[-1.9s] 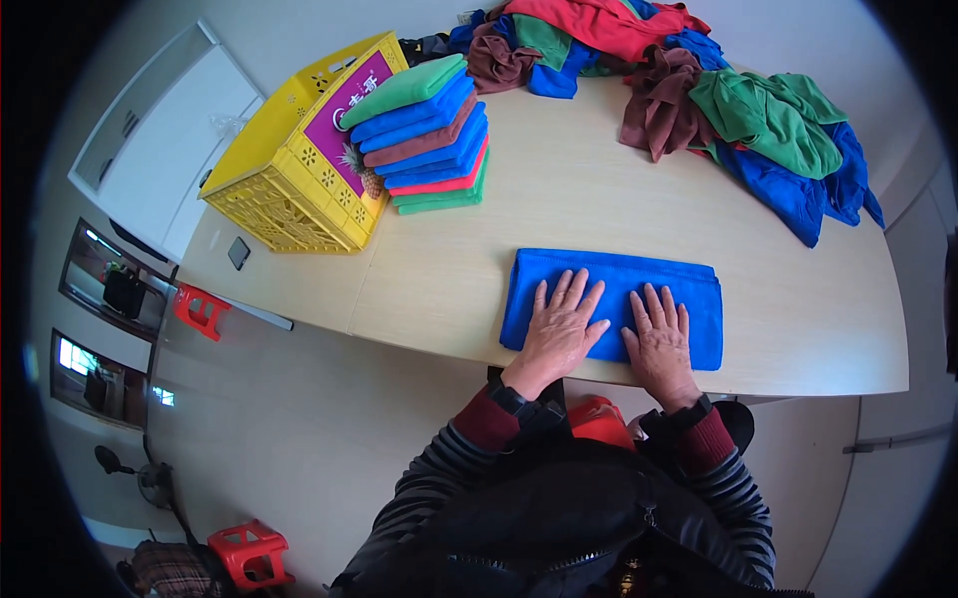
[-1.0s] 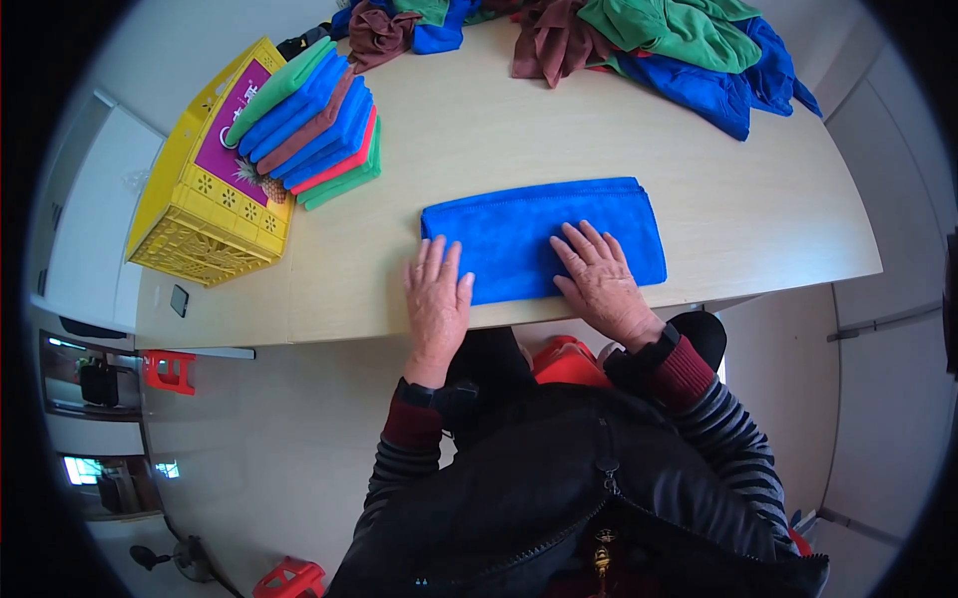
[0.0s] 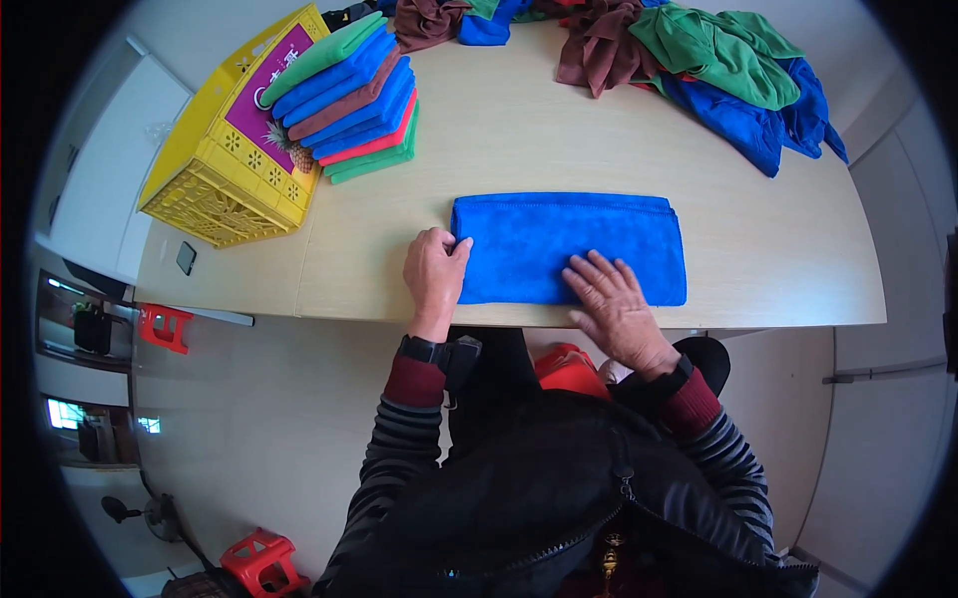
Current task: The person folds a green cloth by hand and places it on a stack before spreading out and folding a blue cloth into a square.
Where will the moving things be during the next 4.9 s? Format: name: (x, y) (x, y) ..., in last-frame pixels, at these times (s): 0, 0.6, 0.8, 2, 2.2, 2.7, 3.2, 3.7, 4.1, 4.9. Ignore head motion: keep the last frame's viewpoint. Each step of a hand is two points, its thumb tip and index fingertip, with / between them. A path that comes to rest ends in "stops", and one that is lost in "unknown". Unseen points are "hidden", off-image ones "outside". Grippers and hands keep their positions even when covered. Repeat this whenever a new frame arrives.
blue cloth: (569, 248) (564, 249) (566, 249) (574, 248) (574, 248) (574, 248) (571, 246) (562, 241) (555, 242) (599, 228)
left hand: (466, 241)/(450, 247) (455, 234)/(446, 242) (455, 233)/(445, 241) (493, 241)/(474, 205) (500, 247)/(483, 210) (551, 268)/(542, 230) (475, 242)/(454, 240) (462, 235)/(467, 222) (454, 218)/(463, 209) (638, 215)/(619, 213)
right hand: (574, 318)/(568, 268) (618, 256)/(634, 217) (617, 256)/(634, 217) (636, 243)/(654, 209) (620, 256)/(637, 216) (575, 274)/(584, 234) (574, 272)/(582, 233) (565, 270)/(569, 227) (546, 331)/(555, 277) (553, 341)/(556, 300)

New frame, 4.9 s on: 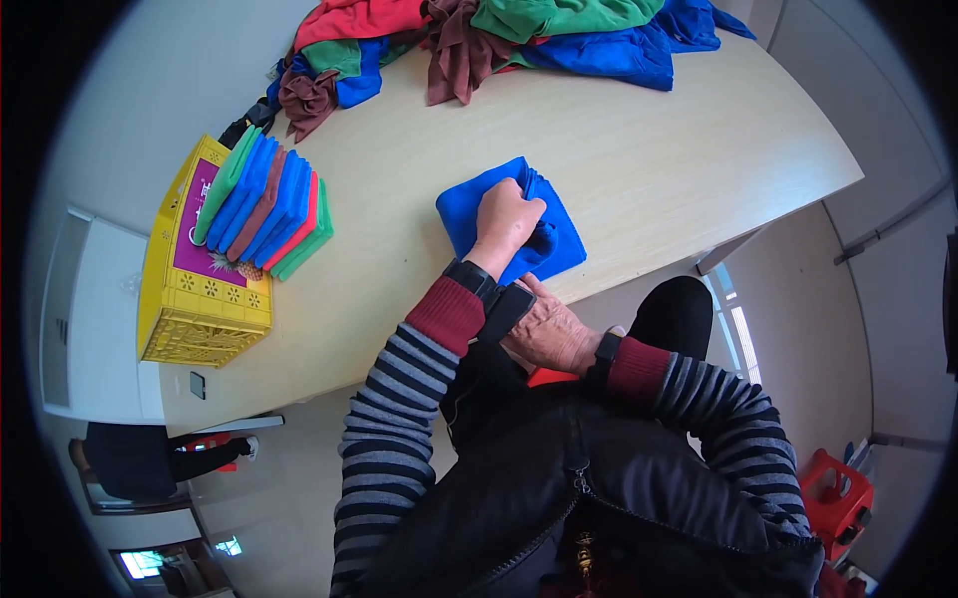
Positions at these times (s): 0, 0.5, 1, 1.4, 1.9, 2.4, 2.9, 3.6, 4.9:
left hand: (539, 195)/(521, 202) (486, 244)/(470, 212) (503, 251)/(478, 213) (504, 253)/(480, 215) (507, 253)/(482, 215) (505, 253)/(485, 214) (487, 241)/(471, 207) (476, 276)/(441, 255) (530, 238)/(496, 206)
right hand: (504, 345)/(493, 307) (510, 338)/(494, 293) (565, 255)/(572, 234) (543, 213)/(563, 187) (534, 200)/(551, 172) (555, 195)/(558, 157) (518, 297)/(515, 259) (504, 257)/(491, 219) (527, 237)/(521, 196)

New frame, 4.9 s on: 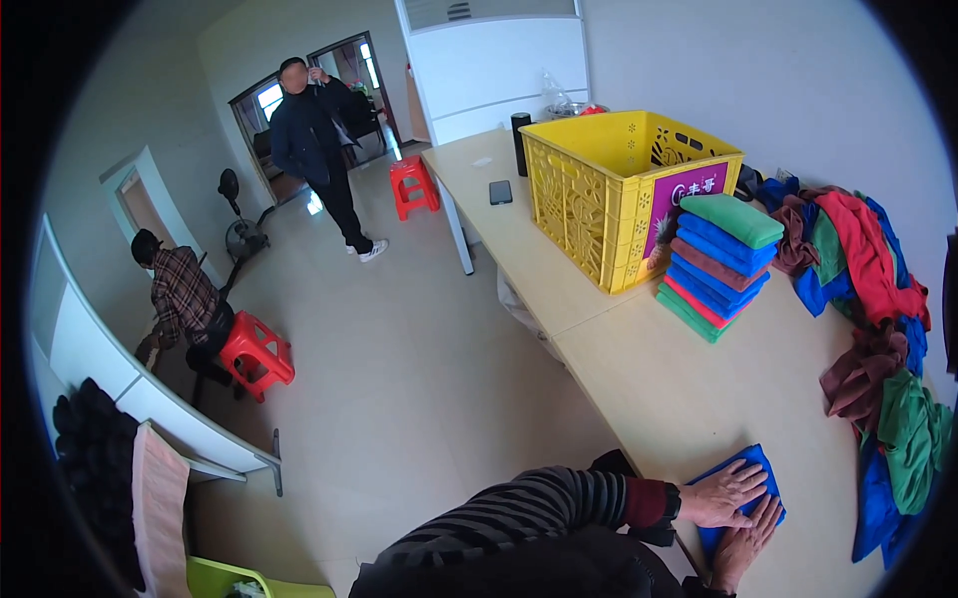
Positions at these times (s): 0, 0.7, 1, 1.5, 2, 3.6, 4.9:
left hand: (747, 524)/(764, 485) (747, 522)/(763, 483) (751, 523)/(767, 484) (758, 507)/(768, 472) (724, 551)/(753, 506) (695, 526)/(731, 491) (690, 531)/(727, 500)

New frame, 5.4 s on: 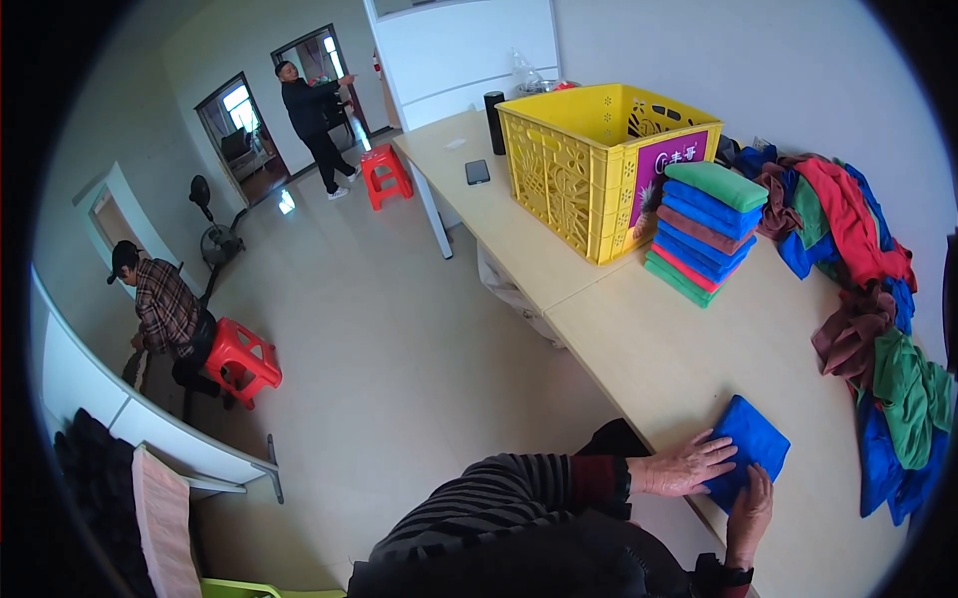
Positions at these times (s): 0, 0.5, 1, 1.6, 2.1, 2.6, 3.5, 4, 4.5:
blue cloth: (739, 451) (739, 451) (739, 451) (739, 451) (739, 451) (739, 451) (738, 457) (738, 460) (741, 471)
left hand: (702, 495)/(732, 464) (709, 494)/(733, 464) (718, 485)/(736, 456) (697, 472)/(720, 460) (698, 472)/(716, 471) (695, 478)/(719, 474) (689, 478)/(709, 473) (728, 416)/(740, 395) (739, 452)/(753, 425)
right hand: (739, 501)/(750, 469) (732, 502)/(743, 477) (749, 492)/(756, 468) (751, 504)/(759, 479) (754, 511)/(765, 488) (759, 517)/(770, 495) unknown

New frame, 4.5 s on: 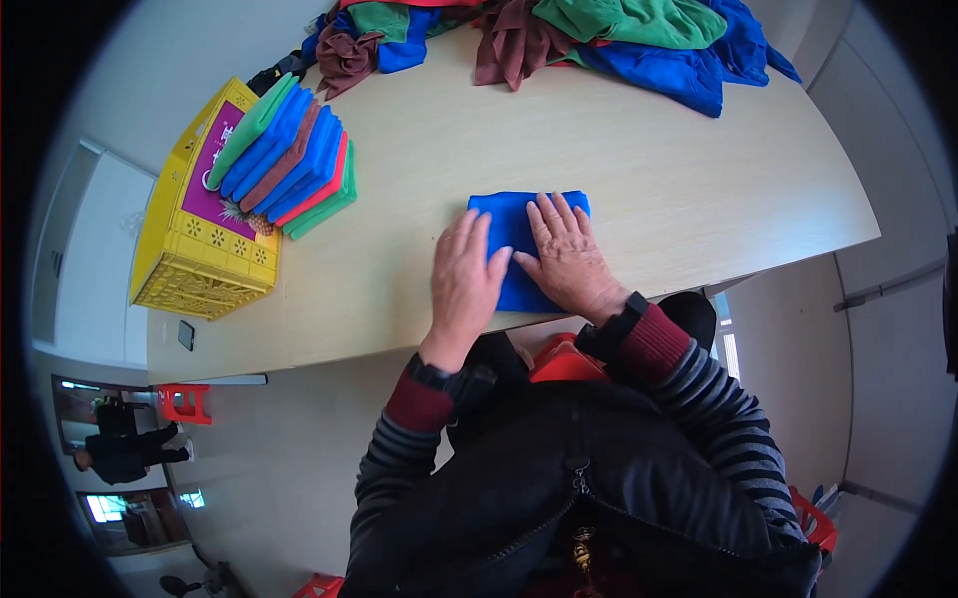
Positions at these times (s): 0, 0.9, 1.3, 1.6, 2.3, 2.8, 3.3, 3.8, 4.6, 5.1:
left hand: (497, 249)/(477, 219) (532, 242)/(501, 200) (530, 240)/(496, 202) (547, 248)/(520, 205) (534, 267)/(506, 223) (515, 303)/(515, 263) (498, 257)/(482, 223) (516, 270)/(494, 227) (514, 272)/(491, 228) (506, 290)/(480, 240)
right hand: (521, 253)/(532, 207) (531, 250)/(557, 200) (544, 244)/(569, 195) (528, 254)/(534, 208) (531, 264)/(538, 212) (534, 267)/(545, 220) (507, 262)/(512, 220) (525, 246)/(524, 204) (508, 246)/(509, 206) (494, 262)/(492, 221)

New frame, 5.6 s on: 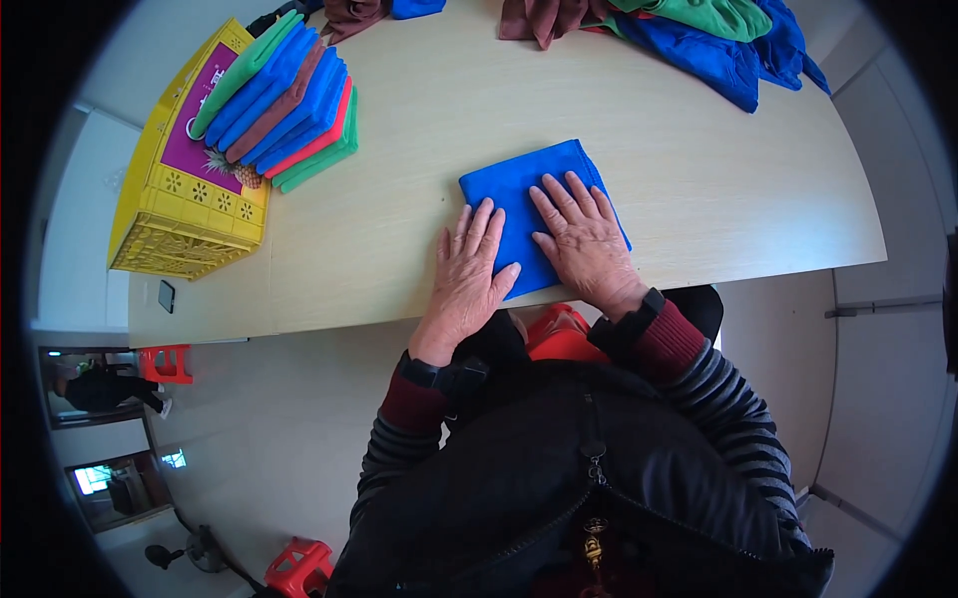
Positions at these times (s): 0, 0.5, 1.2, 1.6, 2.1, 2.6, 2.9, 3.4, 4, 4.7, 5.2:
left hand: (514, 265)/(498, 209) (508, 265)/(497, 213) (535, 250)/(508, 201) (540, 253)/(512, 205) (518, 252)/(495, 201) (518, 253)/(495, 204) (519, 243)/(496, 194) (525, 231)/(502, 182) (511, 262)/(496, 214) (511, 262)/(495, 214) unknown
right hand: (537, 234)/(535, 187) (555, 224)/(555, 178) (541, 215)/(533, 171) (532, 226)/(521, 184) (537, 213)/(532, 171) (568, 207)/(576, 164) (526, 202)/(532, 156) (521, 201)/(524, 162) (524, 237)/(525, 189) (569, 248)/(571, 221) (573, 253)/(569, 237)

